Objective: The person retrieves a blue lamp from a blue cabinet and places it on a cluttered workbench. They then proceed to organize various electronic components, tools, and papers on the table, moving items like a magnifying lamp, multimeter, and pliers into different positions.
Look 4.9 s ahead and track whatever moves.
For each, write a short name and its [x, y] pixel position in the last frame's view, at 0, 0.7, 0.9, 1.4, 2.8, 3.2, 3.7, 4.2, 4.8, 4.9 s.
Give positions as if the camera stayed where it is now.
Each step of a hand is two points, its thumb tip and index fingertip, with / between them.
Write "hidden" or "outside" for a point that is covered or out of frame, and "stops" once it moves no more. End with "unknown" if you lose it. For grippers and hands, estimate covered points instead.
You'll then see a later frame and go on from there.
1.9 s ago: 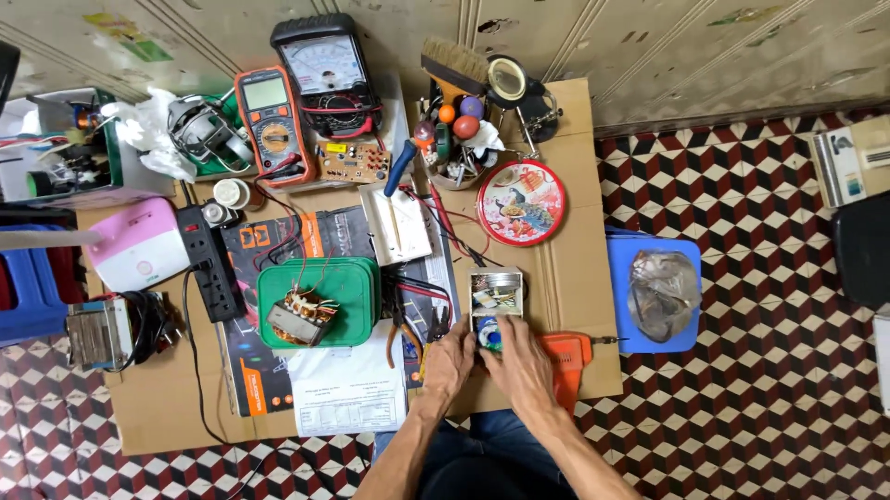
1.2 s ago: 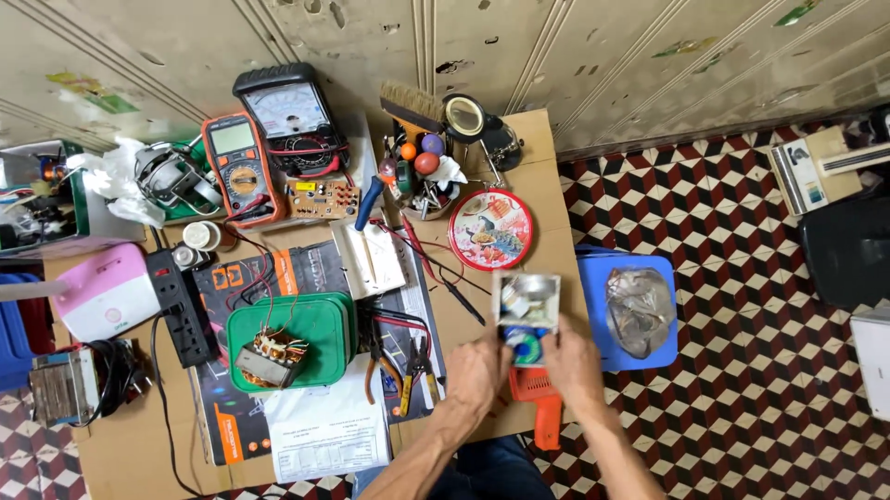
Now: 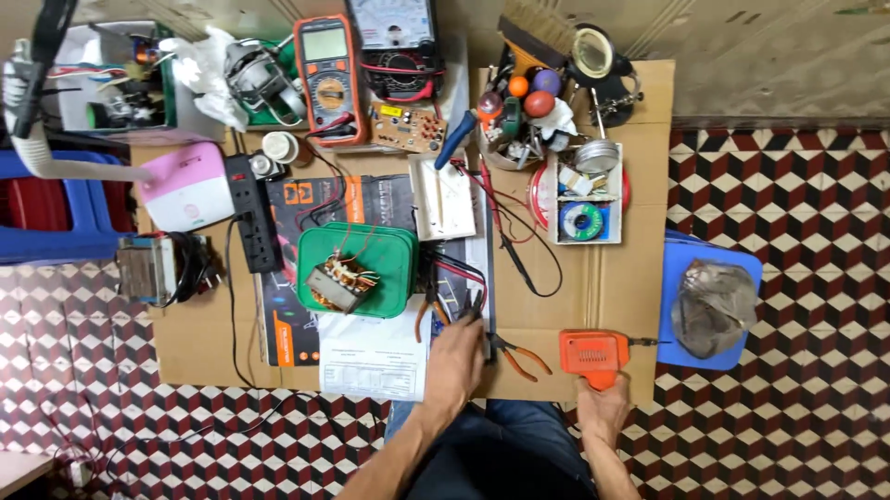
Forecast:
orange soldering gun: [594, 356] [609, 271] stops
orange-handled cutting pliers: [430, 308] [422, 306] [408, 322] [438, 306] [496, 228] [455, 229] [439, 141] [471, 133] [477, 111] [483, 111]
orange-handled long-nose pliers: [519, 357] [505, 349] [511, 339] [509, 330] [538, 262] [531, 250] [527, 204] [563, 160] [549, 154] [550, 151]
yellow-handled wire stripper: [470, 308] [470, 308] [470, 308] [471, 313] [516, 239] [486, 247] [450, 134] [479, 124] [483, 102] [489, 104]
left hand: [475, 344]/[477, 317] [433, 316]/[414, 311] [417, 331]/[409, 328] [481, 327]/[458, 312] [511, 245]/[505, 242] [479, 234]/[478, 233] [458, 141]/[444, 144] [481, 144]/[467, 140] [484, 131]/[472, 127] [490, 135]/[480, 130]
right hand: [576, 377]/[603, 377] [515, 362]/[530, 340] [511, 353]/[516, 328] [509, 315]/[502, 309] [546, 222]/[536, 213] [535, 232]/[526, 234] [528, 213]/[529, 202] [553, 165]/[559, 150] [540, 158]/[549, 147] [536, 155]/[542, 143]

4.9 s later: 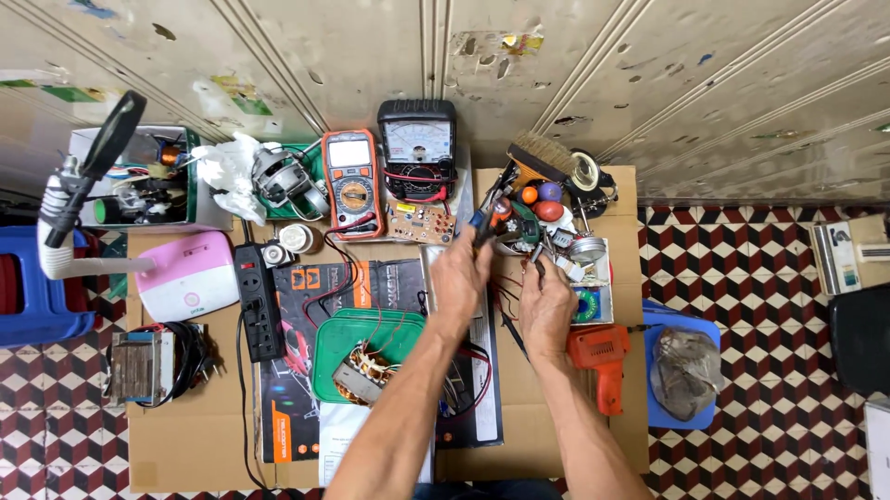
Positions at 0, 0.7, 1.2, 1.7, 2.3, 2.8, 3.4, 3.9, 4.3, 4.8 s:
orange-handled cutting pliers: [484, 229] [460, 252] hidden hidden hidden hidden hidden hidden hidden hidden
orange-handled long-nose pliers: [538, 260] [523, 261] [557, 322] [575, 212] [559, 197] hidden hidden hidden hidden hidden
yellow-handled wire stripper: [489, 224] [469, 247] hidden hidden hidden hidden hidden hidden hidden hidden
small blue-handled tool: [451, 393] [451, 393] [451, 393] [451, 393] [451, 393] [451, 393] [414, 387] [471, 366] [531, 343] [574, 294]
left hand: [488, 247]/[479, 242] [474, 264]/[461, 251] [544, 351]/[555, 276] [475, 269]/[442, 234] [475, 236]/[470, 224] [471, 261]/[466, 228] [383, 443]/[376, 430] [347, 430]/[342, 411] [397, 434]/[397, 416] [407, 441]/[404, 425]
right hand: [530, 266]/[533, 255] [522, 271]/[531, 254] [549, 338]/[540, 318] [589, 220]/[590, 208] [552, 208]/[554, 198] [567, 249]/[576, 232] [418, 389]/[430, 381] [475, 382]/[487, 367] [531, 352]/[540, 328] [572, 276]/[580, 262]

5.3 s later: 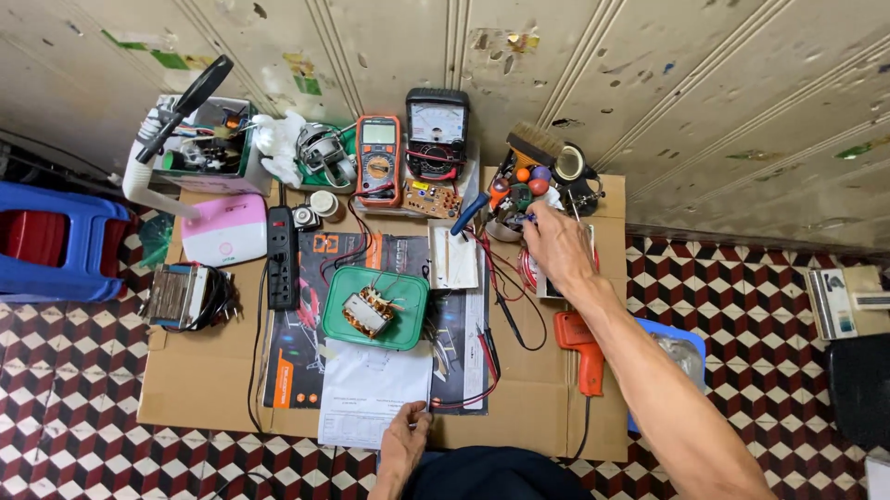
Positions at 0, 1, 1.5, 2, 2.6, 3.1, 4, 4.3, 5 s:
small blue-handled tool: [528, 218] [510, 215] [509, 212] [511, 207] [517, 213] hidden hidden hidden hidden
shallow white cardboard tray: [453, 256] [453, 256] [453, 256] [453, 256] [453, 256] [453, 256] [453, 256] [455, 274] [521, 358]
left hand: [426, 416]/[423, 406] [412, 417]/[408, 407] [407, 408]/[404, 399] [404, 400]/[402, 391] [404, 395]/[402, 386] [394, 390]/[393, 381] [331, 307]/[331, 300] [332, 308]/[336, 302] [334, 314]/[335, 309]
right hand: [527, 224]/[533, 216] [524, 218]/[526, 205] [518, 215]/[528, 209] [515, 211]/[529, 213] [523, 210]/[533, 231] [513, 221]/[536, 232] [461, 307]/[467, 309] [478, 298]/[483, 299] [504, 369]/[512, 361]

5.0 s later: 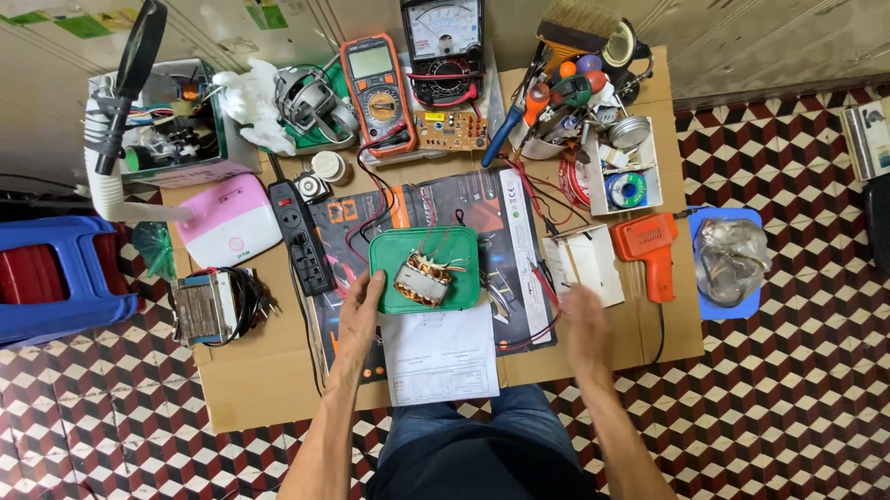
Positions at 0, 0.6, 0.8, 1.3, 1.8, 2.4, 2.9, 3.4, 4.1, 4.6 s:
green plastic container with motor coil on its lid: [424, 269] [410, 280] [388, 263] [349, 236] stops
left hand: [378, 275]/[375, 268] [368, 273]/[362, 270] [343, 257]/[342, 256] [303, 231]/[310, 239] [413, 307]/[413, 299] [453, 274]/[449, 269] [484, 290]/[483, 276] [471, 285]/[465, 284] [482, 318]/[480, 319] [570, 296]/[562, 292]
right hand: [574, 295]/[576, 285] [465, 245]/[442, 249] [445, 229]/[426, 237] [405, 211]/[405, 217] [486, 257]/[477, 237] [585, 286]/[584, 276] [546, 310]/[543, 305] [490, 251]/[493, 233] [492, 249]/[485, 240] [591, 276]/[588, 264]

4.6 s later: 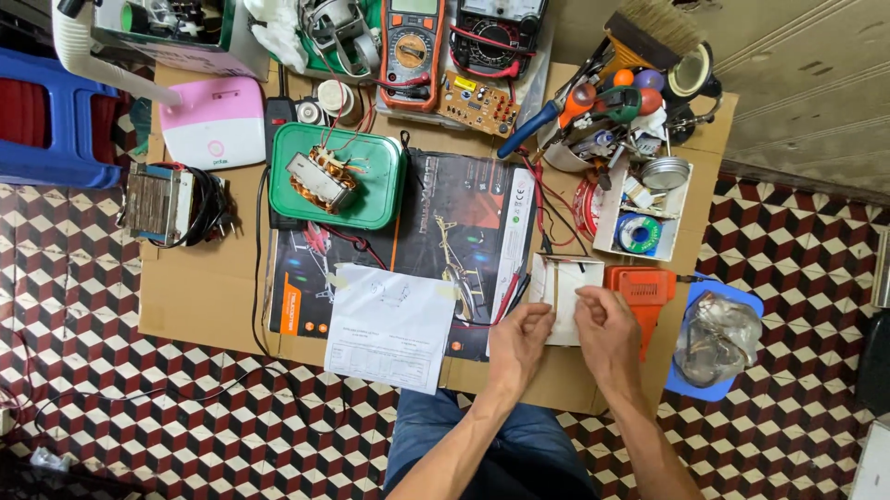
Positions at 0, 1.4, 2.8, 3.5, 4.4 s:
printed paper sheet: [389, 328] [382, 284] [404, 298] stops
short black wire: [406, 147] [447, 197] [584, 283] hidden hidden
left hand: [546, 317]/[541, 310] [414, 283]/[397, 260] [556, 252]/[547, 241] [516, 287]/[514, 295] [560, 286]/[562, 279]
right hand: [575, 304]/[577, 290] [476, 238]/[482, 239] [590, 316]/[588, 297] [567, 226]/[573, 225] [559, 227]/[561, 232]

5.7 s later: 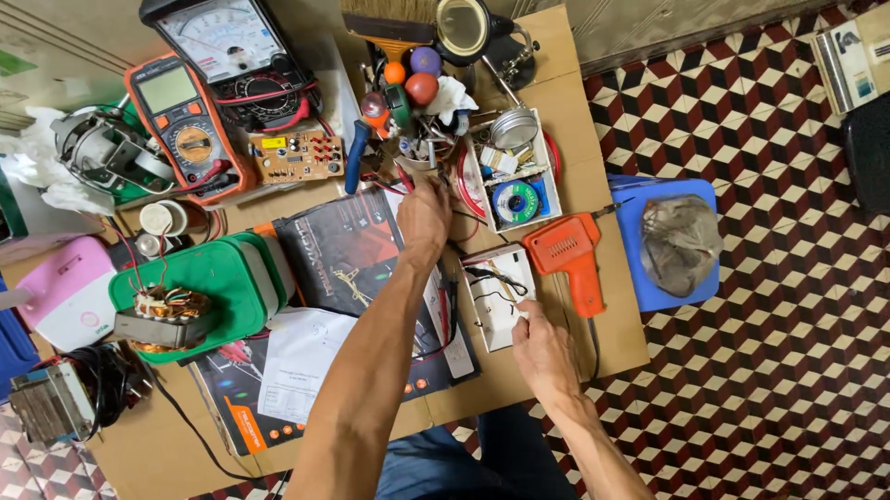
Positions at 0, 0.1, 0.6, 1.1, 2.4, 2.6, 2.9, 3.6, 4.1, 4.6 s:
printed paper sheet: [302, 364] [302, 364] [302, 364] [302, 364] [302, 364] [302, 364] [302, 364] [302, 364] [259, 381] [307, 352]
pair of red and black test probes: [448, 308] [448, 308] [448, 308] [445, 302] [361, 262] [372, 258] [402, 265] [380, 270] stops
thin wooden stick: hidden hidden hidden hidden [446, 193] [462, 195] [536, 184] [419, 282] [308, 330] [334, 298]
left hand: [442, 195]/[432, 194] [442, 196]/[435, 199] [476, 314]/[474, 307] [476, 339]/[462, 319] [384, 278]/[386, 271] [390, 271]/[394, 263] [421, 285]/[410, 266] [307, 371]/[286, 353] [269, 377]/[262, 372] [302, 359]/[271, 356]
right hand: [520, 319]/[520, 305] [515, 314]/[517, 307] [506, 275]/[509, 277] [505, 270]/[512, 263] [470, 200]/[472, 192] [490, 204]/[491, 195] [559, 197]/[563, 195] [447, 293]/[450, 282] [335, 344]/[333, 329] [351, 327]/[356, 310]

